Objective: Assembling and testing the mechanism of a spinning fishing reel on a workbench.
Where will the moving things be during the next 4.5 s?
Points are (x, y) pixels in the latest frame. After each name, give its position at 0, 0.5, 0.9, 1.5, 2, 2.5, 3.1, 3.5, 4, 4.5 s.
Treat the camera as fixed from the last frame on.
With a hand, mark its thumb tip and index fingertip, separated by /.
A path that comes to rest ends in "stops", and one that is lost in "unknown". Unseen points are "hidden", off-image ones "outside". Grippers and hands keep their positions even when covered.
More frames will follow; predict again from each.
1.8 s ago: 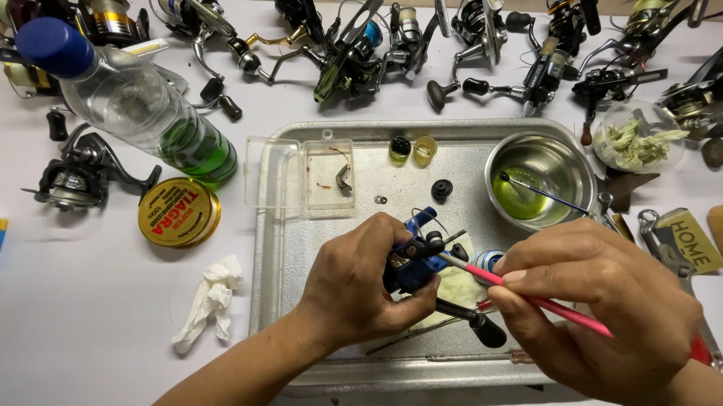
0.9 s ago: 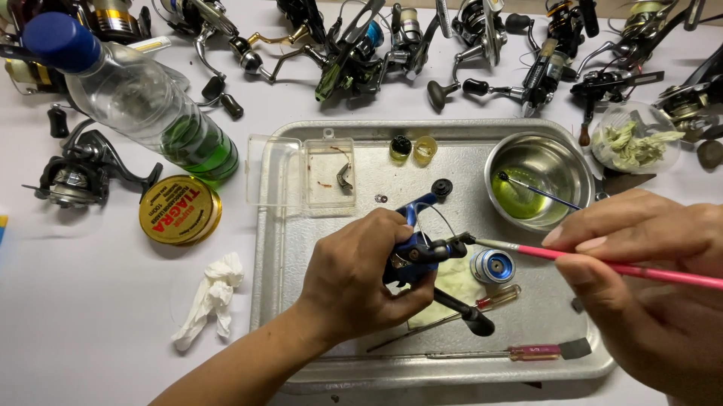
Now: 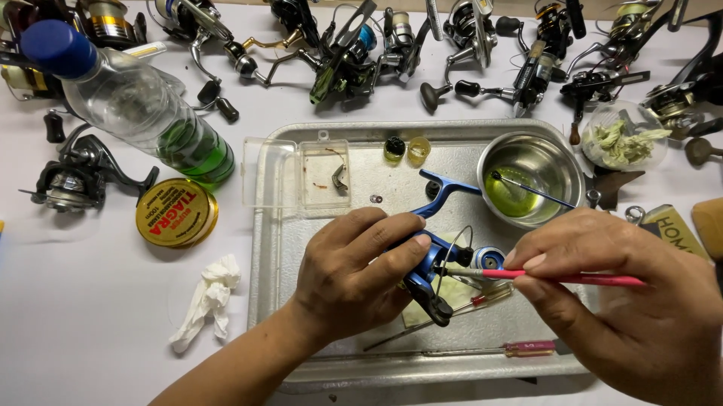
blue spinning reel body: (425, 262) (424, 263) (423, 265) (427, 318) (423, 315) (419, 309) (383, 202) (437, 201) (452, 206) (463, 205)
pink-handled brush: (548, 276) (574, 281) (598, 268) (376, 103) (343, 159) (356, 141) stops
left hand: (422, 260)/(424, 245) (427, 264)/(425, 244) (424, 263)/(423, 242) (422, 324)/(439, 297) (411, 329)/(436, 303) (416, 326)/(429, 292) (372, 204)/(400, 189) (365, 239)/(371, 169) (379, 204)/(369, 207) (386, 210)/(375, 212)
right hand: (522, 278)/(536, 268) (548, 280)/(567, 269) (610, 270)/(631, 259) (372, 117)/(335, 59) (342, 118)/(291, 100) (343, 141)/(314, 96) (503, 204)/(449, 191) (495, 266)/(479, 273) (493, 276)/(478, 282) (525, 268)/(505, 275)

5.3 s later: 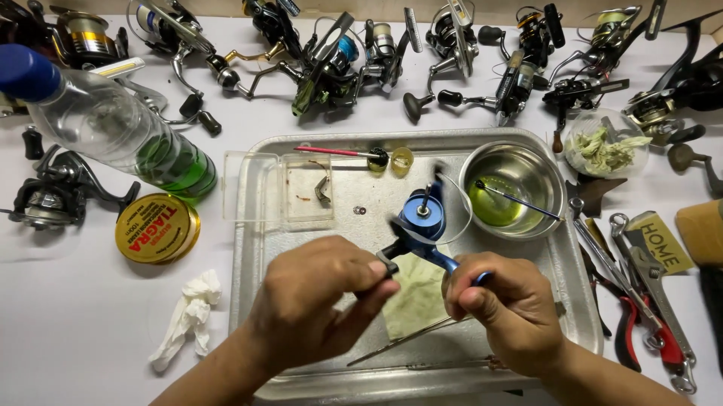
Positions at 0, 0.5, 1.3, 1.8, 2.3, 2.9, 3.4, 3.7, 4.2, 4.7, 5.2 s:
blue spinning reel body: (421, 223) (433, 213) (417, 226) (424, 219) (412, 233) (425, 228) (426, 232) (426, 232) (424, 232) (421, 224) (430, 219)
left hand: (395, 284)/(378, 287) (403, 316)/(387, 306) (403, 335)/(376, 327) (348, 256)/(333, 259) (405, 368)/(369, 349) (337, 255)/(316, 253) (352, 285)/(326, 276) (354, 292)/(326, 288) (362, 312)/(340, 304) (405, 348)/(371, 345) (340, 242)/(327, 238)
right hand: (466, 295)/(454, 305) (498, 271)/(483, 278) (463, 291)/(453, 301) (479, 285)/(463, 294) (465, 303)/(452, 312) (472, 312)/(459, 318) (478, 321)/(469, 326) (482, 323)/(471, 327) (485, 318)/(473, 323) (475, 298)/(462, 305) (482, 297)/(464, 302)

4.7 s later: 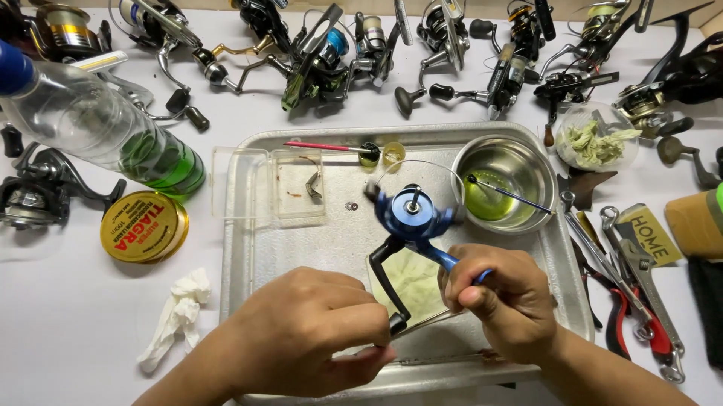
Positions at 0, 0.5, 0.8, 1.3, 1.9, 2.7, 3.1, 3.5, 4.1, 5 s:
blue spinning reel body: (411, 219) (420, 213) (414, 219) (417, 215) (409, 234) (371, 225) (288, 175) (303, 185) (294, 193) (290, 224)
left hand: (395, 345)/(362, 342) (330, 238)/(317, 234) (394, 344)/(369, 336) (354, 311)/(355, 300) (342, 229)/(348, 205) (357, 246)/(374, 207) (262, 178)/(303, 155) (276, 181)/(310, 172) (267, 186)/(303, 171) (253, 207)/(299, 186)
right hand: (466, 293)/(453, 300) (473, 291)/(455, 297) (472, 294)/(457, 302) (478, 291)/(461, 299) (487, 306)/(470, 312) (483, 264)/(450, 224) (593, 164)/(577, 158) (596, 150)/(561, 184) (624, 145)/(592, 144) (346, 208)/(361, 207)

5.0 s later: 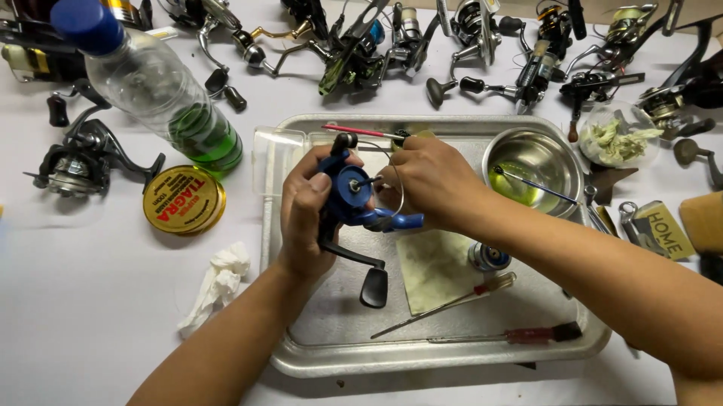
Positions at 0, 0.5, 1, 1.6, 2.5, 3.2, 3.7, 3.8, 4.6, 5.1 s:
blue spinning reel body: (351, 196) (353, 197) (358, 196) (379, 204) (395, 224) (395, 221) (402, 230) (401, 230) (386, 208) (393, 214)
small dark washer: hidden hidden hidden (452, 219) (448, 225) (448, 221) (433, 230) (433, 229) (412, 200) (418, 210)
small metal washer: (398, 188) (398, 188) (398, 188) (398, 188) (398, 188) hidden hidden hidden hidden (449, 212)
left hand: (322, 176)/(358, 162) (329, 177)/(362, 163) (336, 176)/(366, 166) (367, 186)/(388, 179) (395, 208)/(414, 203) (397, 203)/(412, 202) (405, 222)/(414, 211) (404, 221)/(413, 210) (384, 191)/(399, 189) (392, 198)/(405, 198)
right hand: (385, 190)/(399, 190) (388, 197)/(396, 184) (406, 191)/(404, 188) (457, 223)/(451, 210) (466, 225)/(459, 215) (443, 236)/(447, 214) (429, 240)/(454, 223) (430, 244)/(459, 225) (462, 240)/(472, 240) (455, 213)/(452, 214)

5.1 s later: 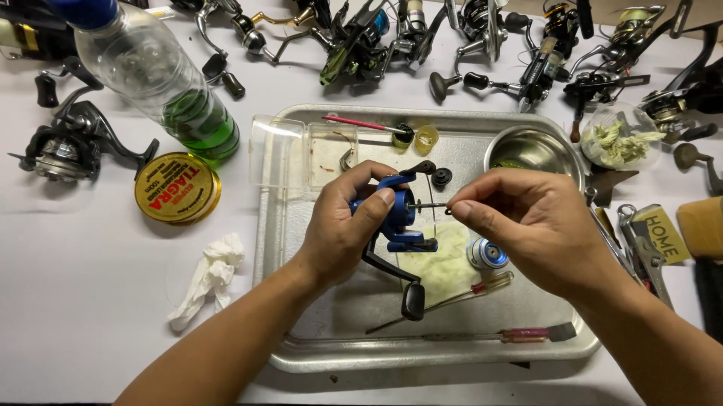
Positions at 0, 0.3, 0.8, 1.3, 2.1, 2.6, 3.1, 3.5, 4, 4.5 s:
blue spinning reel body: (392, 210) (395, 213) (394, 215) (394, 218) (397, 222) (397, 220) (398, 221) (399, 225) (399, 225) (371, 189)
small dark washer: (418, 206) (420, 211) (420, 213) (419, 216) (424, 219) (425, 219) (426, 219) (427, 222) (429, 225) (391, 174)
small metal washer: (448, 210) (446, 211) (444, 214) (443, 218) (437, 223) (441, 222) (447, 220) (442, 223) (440, 225) hidden
left hand: (392, 193)/(405, 193) (394, 197)/(407, 194) (393, 197)/(409, 194) (392, 200)/(410, 197) (398, 208)/(407, 201) (398, 210)/(407, 201) (399, 211)/(408, 198) (402, 216)/(409, 202) (403, 219)/(411, 204) (358, 170)/(377, 167)
right hand: (455, 211)/(452, 212) (452, 208)/(449, 212) (452, 213)/(449, 210) (451, 215)/(455, 213) (433, 226)/(447, 214) (437, 230)/(446, 213) (439, 223)/(453, 209) (439, 228)/(446, 212) (437, 227)/(445, 216) (482, 205)/(478, 192)

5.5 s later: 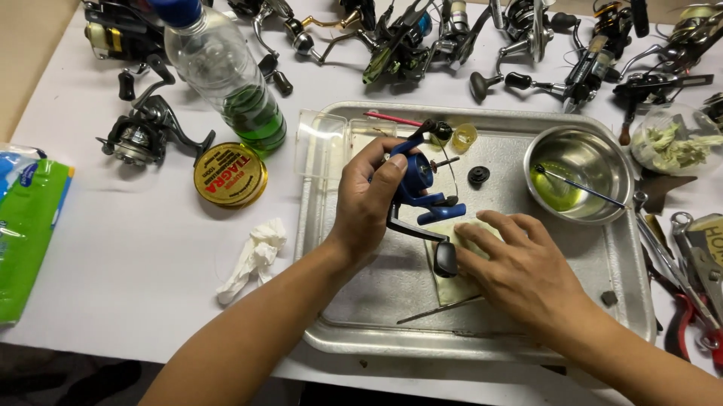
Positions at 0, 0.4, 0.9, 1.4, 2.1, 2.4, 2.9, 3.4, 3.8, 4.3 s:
blue spinning reel body: (413, 178) (416, 182) (418, 181) (421, 184) (443, 204) (448, 214) stops
blue and silver spool: (529, 243) (529, 243) (529, 243) (527, 249) (530, 223) (523, 218) (517, 214) (512, 217) (507, 218) (496, 213)
small dark washer: (434, 166) (437, 170) (438, 170) (442, 175) (469, 202) (477, 213) (479, 216) (480, 218) hidden hidden
left hand: (403, 159)/(417, 155) (409, 160)/(422, 161) (410, 161)/(422, 161) (416, 166)/(426, 165) (446, 191)/(449, 192) (452, 202)/(456, 199) stops
right hand: (468, 263)/(458, 251) (512, 221)/(516, 207) (559, 248)/(559, 224) (516, 266)/(514, 234) (556, 224)/(536, 200) (552, 227)/(535, 194) (535, 231)/(530, 193) (522, 246)/(527, 209) (523, 244)/(524, 203) (499, 250)/(514, 207)

